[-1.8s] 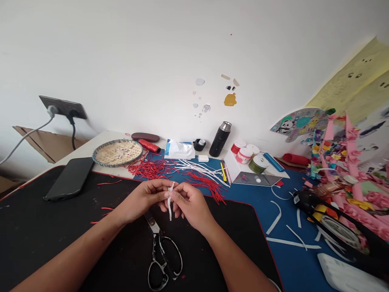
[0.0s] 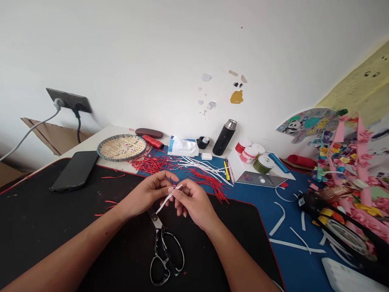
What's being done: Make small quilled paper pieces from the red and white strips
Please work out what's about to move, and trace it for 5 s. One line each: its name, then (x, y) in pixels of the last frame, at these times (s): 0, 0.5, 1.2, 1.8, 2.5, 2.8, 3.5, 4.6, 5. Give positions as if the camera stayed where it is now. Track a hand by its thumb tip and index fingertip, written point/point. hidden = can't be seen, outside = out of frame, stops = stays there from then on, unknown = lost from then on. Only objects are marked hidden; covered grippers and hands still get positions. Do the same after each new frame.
white paper strip: (170, 196) (175, 188) (174, 188) (172, 193) stops
left hand: (177, 186)/(178, 182) (180, 191)/(177, 190) (177, 189)/(173, 190) (177, 191)/(176, 195) (182, 189)/(179, 198) (181, 189)/(179, 196) (182, 196)/(180, 201) (182, 195)/(179, 197) (180, 196)/(177, 197)
right hand: (172, 189)/(176, 193) (176, 185)/(180, 189) (175, 185)/(177, 188) (175, 185)/(178, 189) (177, 184)/(180, 188) (176, 184)/(180, 188) (175, 185)/(180, 191) (179, 182)/(177, 189) (179, 181)/(175, 187)

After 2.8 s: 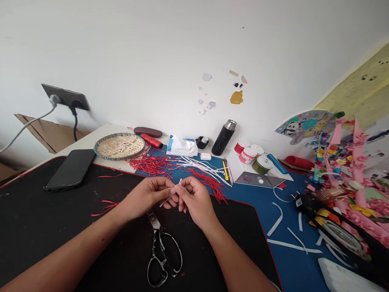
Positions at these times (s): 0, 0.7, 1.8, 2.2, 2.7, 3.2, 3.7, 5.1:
left hand: (180, 189)/(178, 196) (181, 196)/(178, 201) (181, 195)/(178, 197) (179, 196)/(175, 197) (179, 192)/(176, 197) (170, 189)/(174, 190) (177, 190)/(177, 194) (176, 187)/(172, 189)

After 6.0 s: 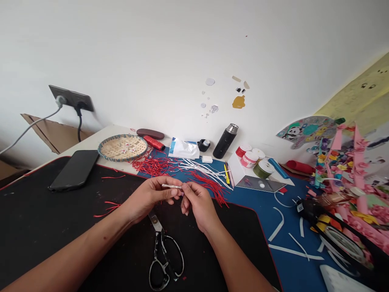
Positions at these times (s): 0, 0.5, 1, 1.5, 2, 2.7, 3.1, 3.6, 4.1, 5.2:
white paper strip: (174, 187) (168, 181) (173, 185) (177, 190) (181, 192) (173, 188) (172, 186) (171, 185) (171, 189) (172, 188)
left hand: (180, 191)/(181, 185) (174, 179)/(171, 180) (178, 187)/(176, 181) (181, 194)/(174, 191) (182, 195)/(177, 197) (180, 192)/(174, 189) (177, 189)/(177, 186) (173, 180)/(171, 183) (173, 183)/(171, 184) (175, 188)/(172, 192)
right hand: (182, 182)/(181, 194) (175, 188)/(170, 197) (181, 183)/(176, 189) (180, 185)/(179, 193) (178, 185)/(176, 191) (174, 189)/(175, 197) (174, 190)/(174, 199) (170, 195)/(169, 198) (173, 195)/(171, 191) (173, 194)/(171, 196)

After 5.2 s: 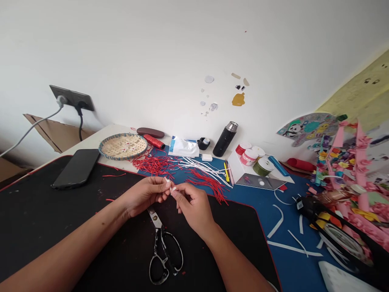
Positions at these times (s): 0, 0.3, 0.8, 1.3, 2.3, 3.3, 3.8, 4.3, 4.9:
right hand: (172, 191)/(171, 194) (175, 188)/(175, 194) (176, 186)/(178, 194) (175, 185)/(176, 195) (173, 188)/(172, 199) (179, 182)/(179, 191) (176, 184)/(178, 191) stops

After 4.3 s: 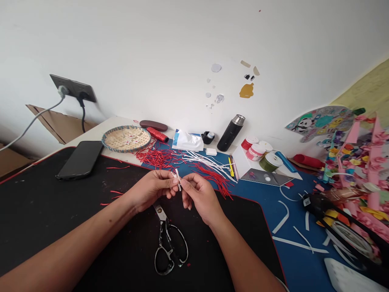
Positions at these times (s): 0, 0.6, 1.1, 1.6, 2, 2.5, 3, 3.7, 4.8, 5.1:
white paper strip: (179, 180) (179, 180) (178, 179) (178, 178) (179, 178) (179, 182) (180, 189) (181, 177) stops
left hand: (183, 181)/(177, 186) (181, 181)/(177, 184) (181, 181)/(177, 185) (182, 181)/(177, 185) (183, 181)/(178, 185) (184, 182)/(177, 188) (185, 191)/(177, 198) (183, 177)/(179, 185) (184, 177)/(181, 182) (184, 177)/(181, 183)

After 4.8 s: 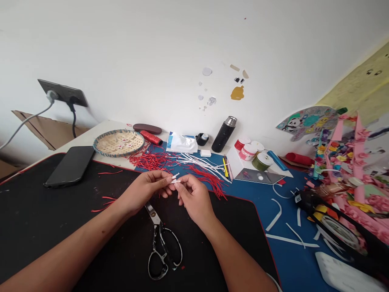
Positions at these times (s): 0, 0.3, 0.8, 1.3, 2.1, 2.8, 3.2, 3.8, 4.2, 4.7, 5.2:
white paper strip: (174, 179) (175, 179) (176, 181) (174, 183) (175, 183) (174, 184) (175, 184) (172, 181) (170, 182) (173, 184) (173, 187)

